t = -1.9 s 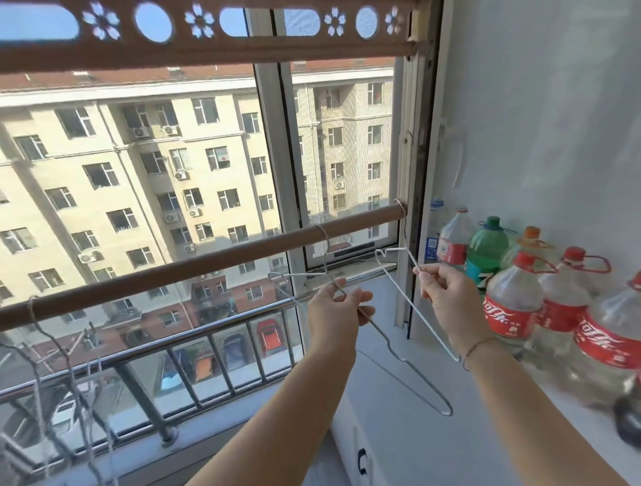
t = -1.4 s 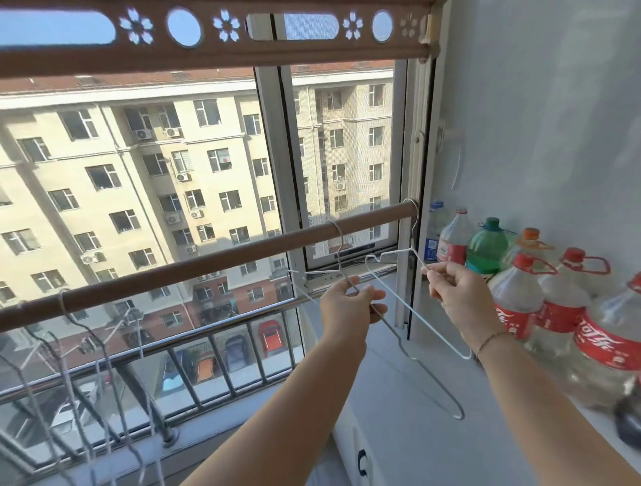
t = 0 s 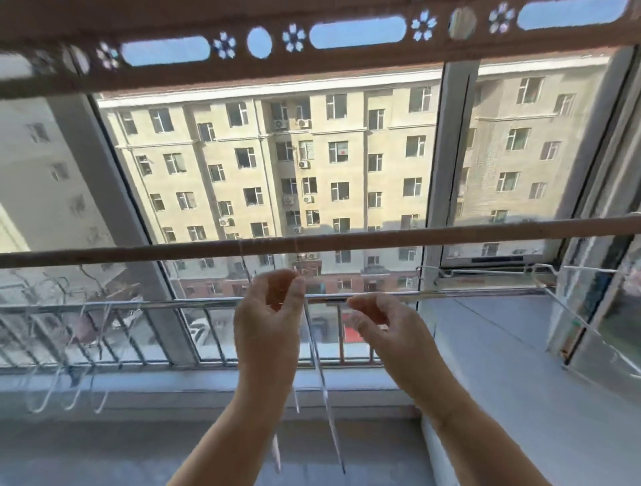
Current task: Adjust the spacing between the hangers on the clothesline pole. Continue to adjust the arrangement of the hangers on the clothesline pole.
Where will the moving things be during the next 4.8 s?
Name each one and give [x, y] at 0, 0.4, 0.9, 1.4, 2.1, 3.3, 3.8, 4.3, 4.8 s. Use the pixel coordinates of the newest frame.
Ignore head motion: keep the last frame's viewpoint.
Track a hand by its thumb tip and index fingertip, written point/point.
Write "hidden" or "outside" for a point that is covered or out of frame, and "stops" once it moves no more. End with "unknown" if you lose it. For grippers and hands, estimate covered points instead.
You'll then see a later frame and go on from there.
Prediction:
grey wire hanger: [319, 356] [312, 361] [363, 349] [485, 333] [478, 327] hidden [323, 303] stops
small grey wire hanger: [288, 336] [277, 341] [330, 332] [402, 316] [393, 316] [372, 316] stops
pink wire hanger: [262, 351] [262, 351] [262, 351] [262, 351] [262, 351] [254, 357] [281, 347] [307, 341] [320, 327]
small grey wire hanger: hidden [124, 330] [124, 330] [124, 330] [124, 330] [124, 333] [209, 330] [255, 325] [268, 329]
left hand: [304, 278]/[304, 275] [281, 291]/[273, 275] [330, 296]/[333, 286] [399, 294]/[400, 284] [392, 294]/[390, 285] [121, 311]/[120, 302] [202, 303]/[205, 289] [246, 300]/[248, 288] [204, 298]/[206, 294]
right hand: [350, 312]/[346, 302] [305, 315]/[306, 315] [349, 304]/[345, 309] [470, 293]/[464, 298] [453, 300]/[444, 303] [245, 316]/[244, 318] [274, 306]/[267, 304] [297, 305]/[290, 303] [275, 296]/[288, 269]

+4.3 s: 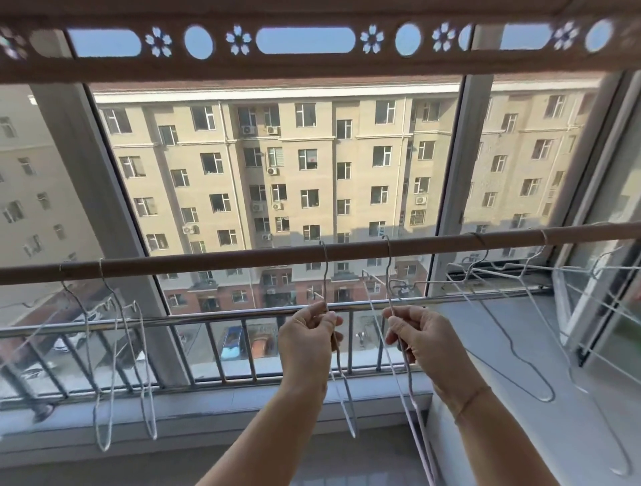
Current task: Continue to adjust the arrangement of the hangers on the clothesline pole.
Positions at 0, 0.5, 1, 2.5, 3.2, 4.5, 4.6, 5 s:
pink wire hanger: [401, 356] [410, 339] [410, 339] [410, 339] hidden hidden hidden hidden
small grey wire hanger: [335, 341] [350, 344] [350, 344] [350, 344] hidden hidden hidden hidden
small grey wire hanger: [138, 351] [138, 351] [138, 351] [269, 338] [293, 340] stops
small grey wire hanger: [100, 361] [100, 361] [108, 367] [177, 349] [191, 352] stops
small grey wire hanger: outside outside outside outside outside [78, 359] [82, 359] [89, 358]
white wire hanger: hidden outside outside outside outside outside outside [8, 398]
left hand: [332, 314]/[328, 301] [290, 313]/[288, 309] [88, 323]/[86, 320] [160, 325]/[163, 319] outside outside outside outside
right hand: [391, 317]/[382, 315] [385, 309]/[395, 280] [162, 346]/[173, 325] [250, 317]/[244, 318] [56, 338]/[52, 312] [50, 348]/[39, 352] [59, 348]/[41, 353] [70, 348]/[59, 352]

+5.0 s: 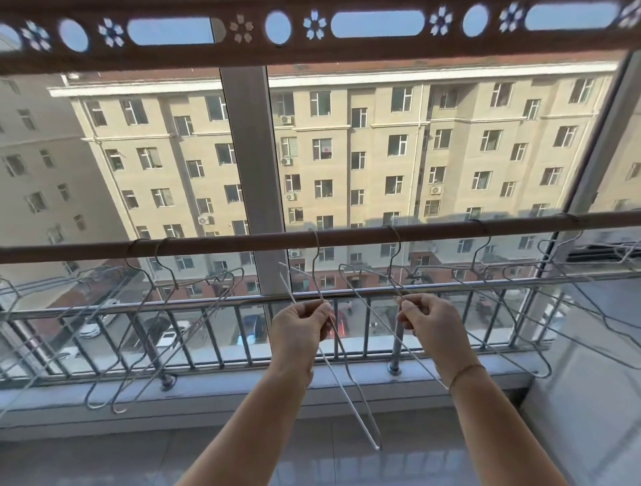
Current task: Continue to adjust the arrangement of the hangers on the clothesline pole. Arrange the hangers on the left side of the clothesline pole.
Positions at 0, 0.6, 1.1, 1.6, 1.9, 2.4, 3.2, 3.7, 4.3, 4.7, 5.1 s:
small grey wire hanger: [175, 326] [175, 326] [175, 326] [177, 334] [183, 333] [255, 325] [245, 324] stops
small grey wire hanger: [145, 326] [145, 326] [145, 326] [156, 339] [166, 333] [184, 334] [181, 328] stops
pale green wire hanger: hidden hidden outside outside outside outside outside outside outside [58, 364] [77, 359]
pale green wire hanger: hidden hidden outside outside outside outside outside outside outside outside [5, 369]
left hand: [328, 306]/[332, 303] [211, 301]/[212, 301] [72, 309]/[79, 302] [131, 320]/[138, 323] [145, 317]/[152, 319] [163, 311]/[171, 311] [4, 318]/[9, 315] outside outside outside outside
right hand: [404, 301]/[396, 304] [309, 302]/[302, 282] [148, 326]/[157, 323] [159, 316]/[161, 313] [163, 312]/[168, 304] [243, 305]/[241, 296] [65, 314]/[61, 301] outside outside [60, 331]/[53, 329] [73, 332]/[75, 329]

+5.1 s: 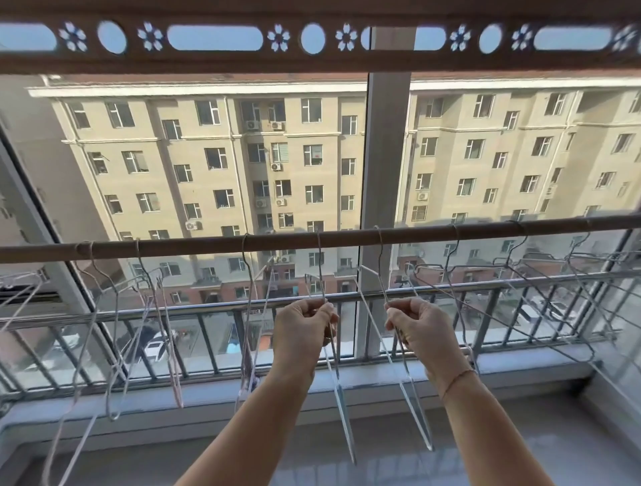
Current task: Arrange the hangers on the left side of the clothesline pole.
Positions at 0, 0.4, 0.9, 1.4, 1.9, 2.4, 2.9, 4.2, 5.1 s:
pale green wire hanger: [396, 336] [385, 325] [385, 325] [385, 325] [385, 325] [385, 325] [385, 325] hidden hidden
pale green wire hanger: [335, 346] [330, 333] [330, 333] [330, 333] [330, 333] [330, 333] [330, 333] [330, 333] hidden
pink wire hanger: [252, 341] [248, 359] [266, 353] [270, 352] [276, 345] stops
small pink wire hanger: [163, 331] [163, 331] [164, 340] [177, 338] [172, 338] [150, 339] [158, 338] [161, 341] [199, 332]
small grey wire hanger: [122, 341] [122, 341] [122, 341] [122, 341] [122, 341] [90, 344] [94, 344] [87, 342] [114, 336]
pink wire hanger: [85, 376] [85, 376] [85, 376] [85, 376] [82, 373] [61, 365] [61, 365] [61, 365] [70, 361]
left hand: [329, 304]/[337, 306] [262, 302]/[262, 301] [144, 318]/[141, 314] [170, 319]/[172, 320] [108, 326]/[107, 330] [92, 310]/[90, 297] [104, 324]/[104, 319] [61, 325]/[59, 318] outside
right hand: [389, 310]/[384, 308] [347, 291]/[345, 280] [241, 316]/[253, 303] [251, 321]/[263, 311] [153, 327]/[163, 327] [131, 326]/[142, 326] [140, 322]/[134, 323] [107, 315]/[121, 296] [94, 342]/[103, 329]

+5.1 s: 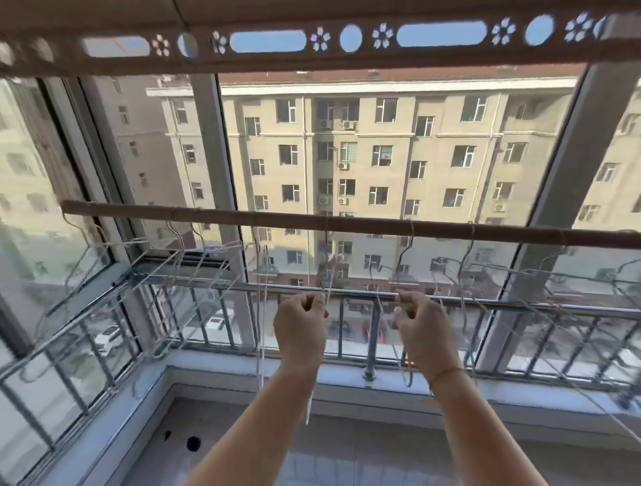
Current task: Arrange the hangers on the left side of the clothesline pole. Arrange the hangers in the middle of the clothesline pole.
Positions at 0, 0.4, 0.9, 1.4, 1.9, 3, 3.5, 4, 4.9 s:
pink wire hanger: [319, 321] [336, 325] [364, 329] [364, 329] [364, 329] [364, 329] [364, 329] [382, 326] [357, 313]
pink wire hanger: [260, 311] [260, 311] [260, 311] [260, 311] [196, 309] [261, 315] [295, 316] [284, 320] [250, 301]
pink wire hanger: [195, 291] [195, 291] [195, 291] [195, 291] [149, 309] [212, 304] stops
left hand: [320, 291]/[326, 300] [324, 291]/[331, 307] [284, 264]/[287, 262] [149, 276]/[155, 280] [161, 277]/[163, 285] [198, 252]/[201, 238] [236, 274]/[239, 258] [294, 291]/[296, 293] [224, 254]/[231, 252]
right hand: [399, 308]/[396, 298] [401, 309]/[401, 298] [374, 276]/[381, 260] [183, 301]/[192, 291] [171, 284]/[169, 291] [244, 281]/[255, 283] [291, 286]/[291, 290] [329, 280]/[342, 277] [304, 260]/[312, 257]

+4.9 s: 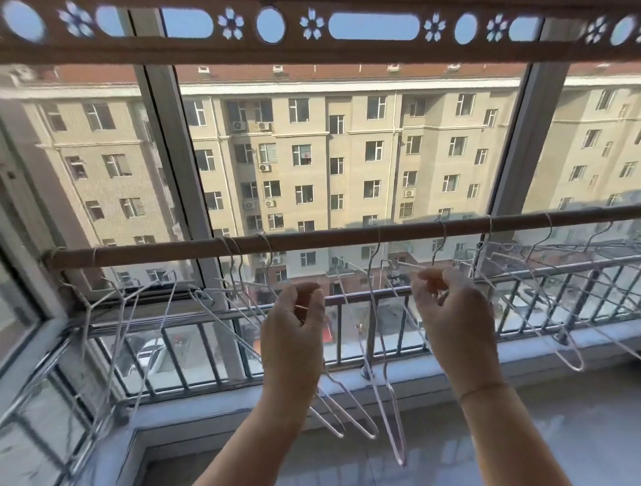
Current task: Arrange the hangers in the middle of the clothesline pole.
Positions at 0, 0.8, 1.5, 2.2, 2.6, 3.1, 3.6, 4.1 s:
pink wire hanger: [441, 321] [449, 339] [449, 339] hidden hidden hidden hidden hidden
pink wire hanger: [306, 346] [332, 334] [269, 355] stops
pale green wire hanger: [265, 341] [265, 344] [257, 332] [267, 337] [195, 355] stops
pale green wire hanger: [250, 346] [249, 362] [207, 373] [174, 371] [174, 371] [174, 371] [174, 371] [214, 363]
white wire hanger: [130, 351] [130, 351] [130, 351] [130, 351] [130, 351] [131, 379] [124, 374] [152, 368]
small grey wire hanger: [90, 336] [90, 336] [90, 336] [90, 336] [90, 336] [67, 357] [44, 351] [44, 351]
left hand: [319, 289]/[320, 284] [258, 311]/[263, 315] [207, 315]/[224, 315] [156, 325]/[155, 317] [75, 336]/[78, 338] [76, 337]/[87, 337] [98, 319]/[90, 311] [142, 335]/[140, 327]
right hand: [415, 278]/[418, 272] [333, 300]/[333, 310] [257, 320]/[267, 305] [276, 322]/[280, 310] [100, 346]/[118, 323] [129, 345]/[122, 342] [160, 312]/[173, 287] [207, 317]/[206, 333]

